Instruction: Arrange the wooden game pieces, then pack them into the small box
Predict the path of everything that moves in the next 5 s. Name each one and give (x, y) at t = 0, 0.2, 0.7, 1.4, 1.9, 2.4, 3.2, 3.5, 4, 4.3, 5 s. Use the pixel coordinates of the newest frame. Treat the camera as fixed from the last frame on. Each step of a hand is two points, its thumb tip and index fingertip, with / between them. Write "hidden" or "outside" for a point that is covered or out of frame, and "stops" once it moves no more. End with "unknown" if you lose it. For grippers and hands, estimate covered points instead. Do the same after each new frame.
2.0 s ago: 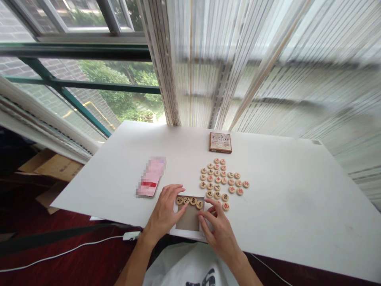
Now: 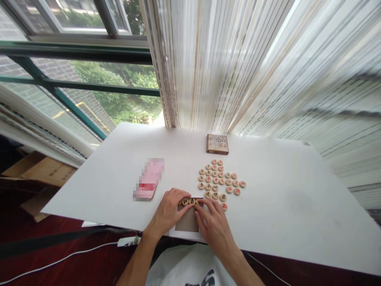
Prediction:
left hand: (190, 205)/(191, 198) (190, 205)/(191, 198) (190, 206)/(191, 198) (191, 205)/(191, 199) (185, 209)/(190, 193) (182, 207)/(188, 196) (177, 205)/(183, 195) (177, 205)/(184, 194) (190, 208)/(193, 195) (191, 205)/(194, 194) (194, 200)/(194, 188)
right hand: (199, 212)/(193, 206) (199, 212)/(195, 208) (200, 204)/(198, 203) (203, 204)/(200, 204) (197, 206)/(198, 203) (195, 206)/(196, 204) (187, 204)/(187, 199) (202, 205)/(202, 199) (225, 216)/(222, 212) (238, 216)/(234, 212) (242, 213)/(240, 210)

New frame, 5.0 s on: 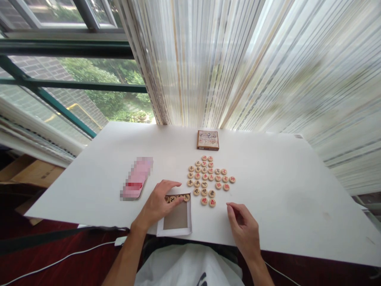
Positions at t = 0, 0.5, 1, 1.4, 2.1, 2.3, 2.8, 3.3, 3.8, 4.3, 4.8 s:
round wooden chess piece with black character: (217, 171) (217, 171) (217, 171) (217, 171) (218, 168) (219, 162) (220, 161) (214, 187) (201, 178) (200, 183) (197, 183)
left hand: (182, 197)/(181, 186) (164, 191)/(167, 188) (165, 192)/(167, 190) (166, 193)/(169, 191) (166, 193)/(169, 191) (165, 193)/(168, 191) (165, 192)/(169, 190) (163, 201)/(166, 195) (169, 186)/(172, 182) (198, 184)/(200, 179) (197, 187)/(200, 178)
right hand: (230, 209)/(228, 206) (226, 209)/(225, 205) (227, 208)/(226, 205) (234, 192)/(232, 186) (218, 166)/(219, 165) (219, 161)/(220, 160) (219, 162)/(219, 159) (216, 193)/(211, 183) (203, 183)/(198, 174) (199, 187)/(198, 180) (200, 188)/(198, 179)

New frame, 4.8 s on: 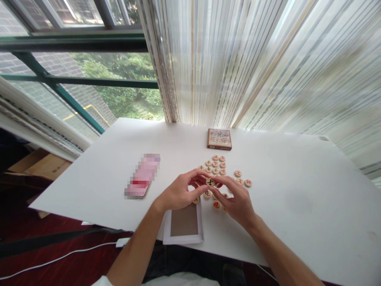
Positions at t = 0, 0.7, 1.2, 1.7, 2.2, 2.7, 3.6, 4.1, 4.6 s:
round wooden chess piece with black character: (210, 183) (206, 182) (191, 174) (191, 177) (189, 184) (187, 187) (183, 192) (172, 196) (171, 206)
left hand: (210, 188)/(213, 178) (207, 185)/(208, 178) (193, 178)/(192, 170) (194, 184)/(193, 172) (192, 190)/(191, 178) (206, 198)/(208, 190) (183, 198)/(186, 188) (174, 201)/(174, 192) (171, 211)/(175, 204)
right hand: (213, 189)/(211, 179) (213, 189)/(209, 178) (201, 219)/(199, 213) (201, 219)/(199, 213) (205, 207)/(201, 199) (211, 200)/(205, 194) (215, 197)/(206, 191) (215, 193)/(208, 189) (215, 193)/(209, 189)

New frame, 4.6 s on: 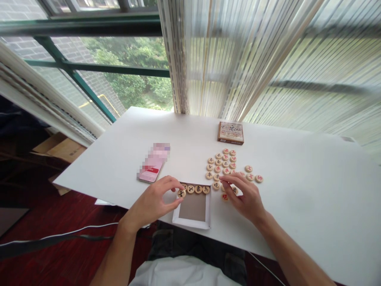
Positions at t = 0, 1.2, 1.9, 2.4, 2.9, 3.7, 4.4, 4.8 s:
left hand: (180, 198)/(185, 191) (184, 199)/(189, 190) (190, 195)/(195, 182) (192, 192)/(195, 182) (189, 194)/(194, 183) (191, 196)/(195, 184) (194, 193)/(197, 183) (193, 193)/(199, 183)

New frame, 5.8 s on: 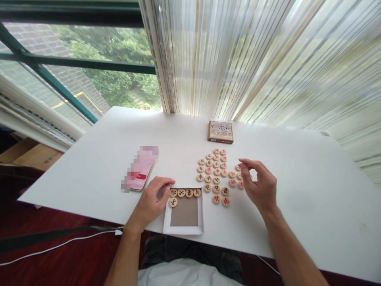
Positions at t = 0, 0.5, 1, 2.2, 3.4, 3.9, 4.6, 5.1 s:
round wooden chess piece with black character: (200, 177) (200, 177) (200, 177) (200, 177) (183, 172) (198, 171) (205, 175) (201, 175)
left hand: (170, 187)/(174, 183) (170, 187)/(175, 184) (170, 187)/(175, 186) (170, 187)/(175, 185) (168, 186)/(173, 184) (169, 183)/(173, 180) (203, 176)/(206, 172) (202, 181)/(207, 172)
right hand: (243, 167)/(240, 161) (246, 163)/(243, 159) (247, 162)/(245, 157) (218, 187)/(207, 181) (183, 177)/(180, 175) (200, 177)/(196, 169) (207, 182)/(206, 173) (205, 182)/(203, 174)

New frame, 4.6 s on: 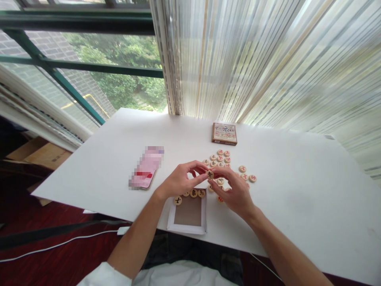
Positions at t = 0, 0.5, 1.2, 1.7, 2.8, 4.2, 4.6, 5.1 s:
round wooden chess piece with black character: (210, 175) (206, 175) (208, 175) (207, 176) (183, 185) (188, 201) (186, 201) (184, 200)
left hand: (208, 175)/(210, 171) (208, 180)/(211, 171) (207, 178)/(210, 173) (206, 175)/(209, 171) (186, 190)/(185, 182) (183, 203)/(185, 193) (179, 203)/(184, 195) (178, 203)/(184, 191)
right hand: (212, 181)/(212, 172) (210, 181)/(208, 173) (210, 180)/(211, 175) (208, 182)/(209, 175) (208, 185)/(205, 179) (200, 204)/(191, 202) (199, 213)/(187, 207) (197, 213)/(185, 207)

